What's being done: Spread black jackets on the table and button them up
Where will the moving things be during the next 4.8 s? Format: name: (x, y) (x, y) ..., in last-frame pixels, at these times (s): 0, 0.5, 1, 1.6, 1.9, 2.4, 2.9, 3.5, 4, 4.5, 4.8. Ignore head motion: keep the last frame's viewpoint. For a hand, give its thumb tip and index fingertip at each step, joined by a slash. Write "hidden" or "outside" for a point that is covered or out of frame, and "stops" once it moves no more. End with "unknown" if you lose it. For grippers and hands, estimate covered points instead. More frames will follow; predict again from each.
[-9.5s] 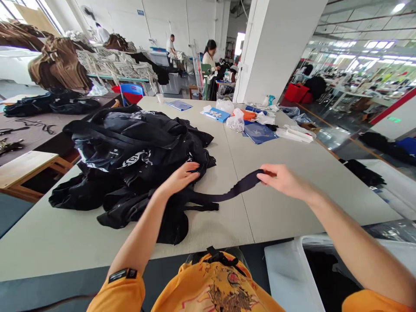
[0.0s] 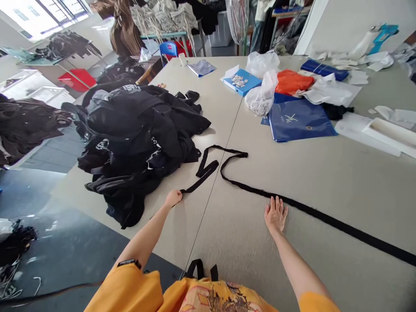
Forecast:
long black fabric strip: (280, 198) (281, 197) (287, 200) (285, 198) (286, 197) (291, 200) (292, 204) (291, 212) (286, 208) stops
left hand: (180, 194)/(182, 196) (215, 157)/(215, 147) (207, 165)/(208, 158) (202, 157)/(201, 153) (207, 139)/(207, 132) (222, 183)/(226, 174) (211, 188)/(213, 179) (208, 183)/(210, 182) (194, 170)/(196, 166) (190, 166)/(193, 166) (197, 172)/(195, 167)
right hand: (268, 206)/(272, 198) (268, 205)/(272, 197) (268, 205)/(272, 198) (268, 205)/(272, 198) (268, 205)/(272, 197) (269, 205)/(272, 196) (270, 209)/(273, 199) (292, 217)/(297, 209) stops

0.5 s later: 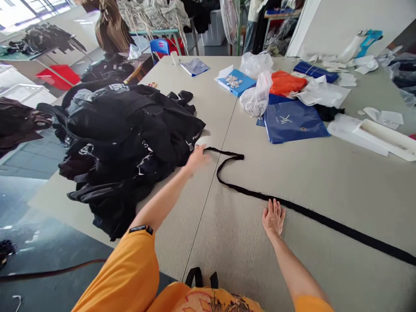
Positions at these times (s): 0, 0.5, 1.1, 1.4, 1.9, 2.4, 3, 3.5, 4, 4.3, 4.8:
long black fabric strip: (280, 201) (286, 203) (284, 201) (284, 200) (289, 202) (290, 207) (289, 215) (284, 211) stops
left hand: (212, 160)/(212, 150) (203, 168)/(203, 161) (197, 160)/(196, 156) (203, 141)/(203, 134) (218, 187)/(223, 177) (207, 193)/(210, 183) (204, 188)/(207, 186) (189, 174)/(192, 170) (185, 170)/(188, 170) (192, 176)/(191, 170) (211, 195)/(210, 182)
right hand: (266, 209)/(270, 200) (266, 208)/(270, 200) (267, 208)/(270, 200) (266, 208)/(270, 200) (267, 208)/(270, 199) (268, 213)/(271, 202) (290, 220)/(294, 211) (290, 219)/(294, 211) (290, 220)/(294, 211) (290, 220)/(294, 211) (294, 220)/(300, 212)

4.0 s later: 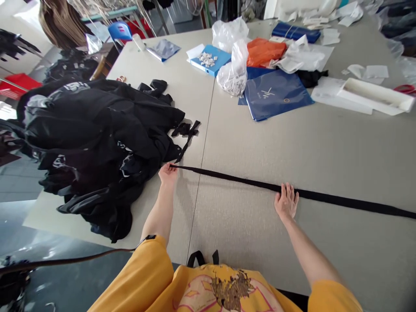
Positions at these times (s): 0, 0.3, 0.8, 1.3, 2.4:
long black fabric strip: (273, 187) (272, 187) (273, 187) (274, 181) (279, 174)
left hand: (170, 164)/(174, 163) (179, 169)/(176, 163) (201, 183)/(199, 172) (200, 184)/(197, 172) (203, 175)/(198, 165)
right hand: (279, 193)/(282, 184) (279, 193)/(282, 184) (283, 192)/(288, 184) (310, 189)/(319, 185) (378, 190)/(393, 192)

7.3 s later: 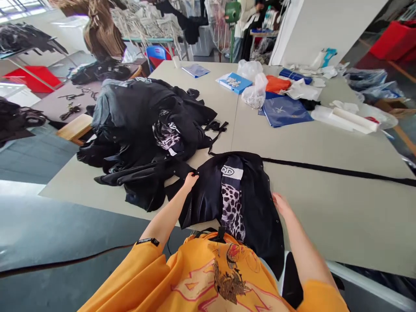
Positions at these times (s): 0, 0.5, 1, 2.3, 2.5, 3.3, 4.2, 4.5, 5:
black jacket with leopard-print panel: (234, 199) (232, 196) (234, 194) (233, 213) (232, 223) (235, 205) (235, 202) stops
left hand: (198, 176)/(194, 172) (203, 166)/(202, 171) (207, 180)/(206, 180) (243, 212)/(246, 212) (246, 196)/(250, 195) (224, 235)/(214, 237) (225, 225)/(225, 222) (224, 216)/(226, 219) (228, 219)/(227, 218)
right hand: (271, 194)/(270, 195) (258, 169)/(259, 173) (250, 162)/(251, 165) (248, 204)/(242, 204) (253, 182)/(248, 191) (225, 211)/(234, 221) (231, 225)/(224, 214) (231, 226)/(223, 211) (227, 218)/(227, 223)

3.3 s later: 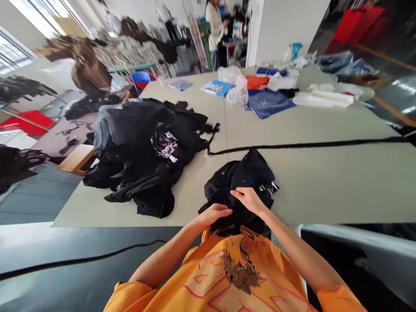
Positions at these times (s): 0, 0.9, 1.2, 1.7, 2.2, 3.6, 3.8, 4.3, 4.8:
left hand: (235, 212)/(227, 219) (234, 205)/(234, 204) (232, 197)/(234, 202) (236, 200)/(235, 202) (236, 206)/(234, 211) (237, 213)/(233, 218) (236, 211)/(232, 217) (237, 212)/(233, 217) (237, 209)/(238, 212)
right hand: (231, 193)/(242, 201) (240, 207)/(232, 199) (240, 208)/(231, 197) (235, 201)/(237, 206) (235, 207)/(237, 212) (234, 211)/(238, 218) (233, 210)/(237, 218) (233, 210)/(232, 216) unknown

